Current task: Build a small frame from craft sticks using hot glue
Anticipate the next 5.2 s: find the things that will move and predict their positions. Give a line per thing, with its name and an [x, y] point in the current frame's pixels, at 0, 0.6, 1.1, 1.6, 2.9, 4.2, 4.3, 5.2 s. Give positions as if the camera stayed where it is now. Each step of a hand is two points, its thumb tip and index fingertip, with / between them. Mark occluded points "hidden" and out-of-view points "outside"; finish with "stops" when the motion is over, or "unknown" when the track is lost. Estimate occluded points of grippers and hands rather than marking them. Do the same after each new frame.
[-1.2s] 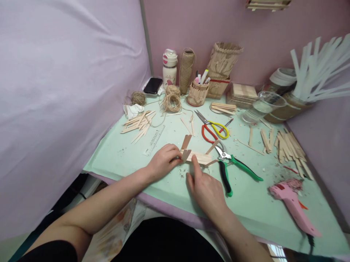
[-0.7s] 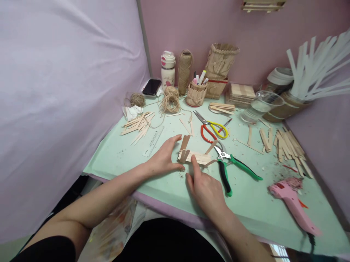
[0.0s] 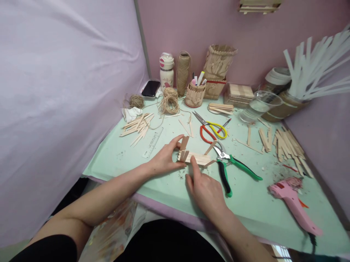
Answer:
craft stick frame: [195, 157] [195, 157] [195, 157] [195, 157] [196, 158] [196, 158] [196, 157] [190, 151]
left hand: [185, 165]/[185, 135] [185, 165]/[183, 135] [185, 164]/[184, 136] [185, 165]/[184, 136] [186, 165]/[184, 137] [185, 165]/[183, 136] [185, 165]/[184, 136] [181, 156]/[178, 131]

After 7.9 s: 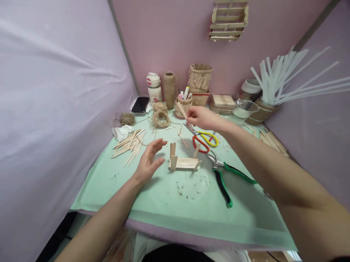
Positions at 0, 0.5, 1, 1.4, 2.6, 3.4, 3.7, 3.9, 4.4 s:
wooden craft stick: [183, 111] [198, 194] [199, 196] [198, 195] [194, 193] [194, 198] stops
pink hot glue gun: [290, 205] [290, 205] [290, 205] [290, 205] hidden [248, 207] stops
left hand: [165, 157]/[162, 140] [196, 198]/[197, 189] [204, 201]/[201, 197] [199, 196]/[198, 194] [195, 193]/[196, 191] [196, 197]/[198, 194] stops
right hand: [188, 120]/[187, 122] [208, 200]/[205, 204] [208, 200]/[204, 205] [238, 212]/[231, 194] unknown

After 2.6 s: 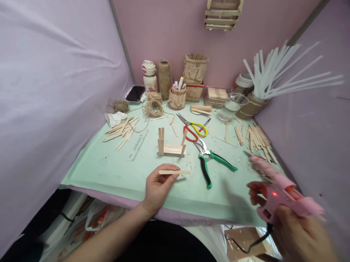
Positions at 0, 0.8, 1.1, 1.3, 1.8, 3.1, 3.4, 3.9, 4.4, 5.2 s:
wooden craft stick: [174, 172] [173, 176] [173, 176] [173, 177] [173, 177] [173, 170] [172, 166] [180, 170] [176, 155] [176, 150]
pink hot glue gun: hidden [222, 187] [221, 186] [221, 186] [221, 186] hidden [267, 187] [258, 190] stops
left hand: [176, 173]/[176, 172] [177, 177]/[178, 173] [178, 178]/[179, 174] [178, 178]/[179, 174] [178, 178]/[179, 174] [175, 172]/[175, 169] [174, 168]/[175, 164] [179, 171]/[181, 167] [172, 164]/[164, 150] [170, 161]/[155, 129]

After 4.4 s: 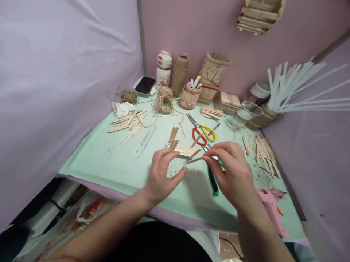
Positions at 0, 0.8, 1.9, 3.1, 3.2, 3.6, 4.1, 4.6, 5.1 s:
wooden craft stick: [197, 159] [194, 154] [200, 156] [201, 154] [201, 154] [200, 154] [200, 154] [200, 151] [200, 150]
left hand: [185, 167]/[181, 152] [179, 163]/[170, 127] [177, 161]/[172, 125] [176, 161]/[170, 130] [176, 161]/[170, 130] [176, 162]/[170, 130] [171, 158]/[172, 128] [173, 159]/[174, 131] [178, 156]/[177, 128]
right hand: [204, 157]/[204, 159] [198, 148]/[197, 151] [208, 152]/[207, 154] [208, 150]/[207, 153] [207, 150]/[206, 153] [207, 150]/[206, 153] [204, 151]/[205, 152] [205, 149]/[205, 149] [205, 147]/[205, 147]

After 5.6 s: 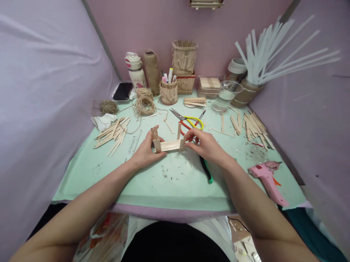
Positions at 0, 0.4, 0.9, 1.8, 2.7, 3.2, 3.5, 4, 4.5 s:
right hand: [187, 143]/[186, 141] [185, 147]/[186, 147] [185, 147]/[184, 148] [184, 150]/[183, 140] [183, 150]/[178, 133] stops

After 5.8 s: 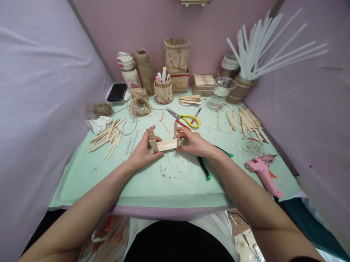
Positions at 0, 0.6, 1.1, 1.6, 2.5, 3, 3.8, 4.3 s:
right hand: [179, 149]/[173, 130] [183, 146]/[183, 143] [182, 147]/[182, 147] [184, 146]/[183, 149] [182, 148]/[181, 140] [181, 148]/[176, 134] stops

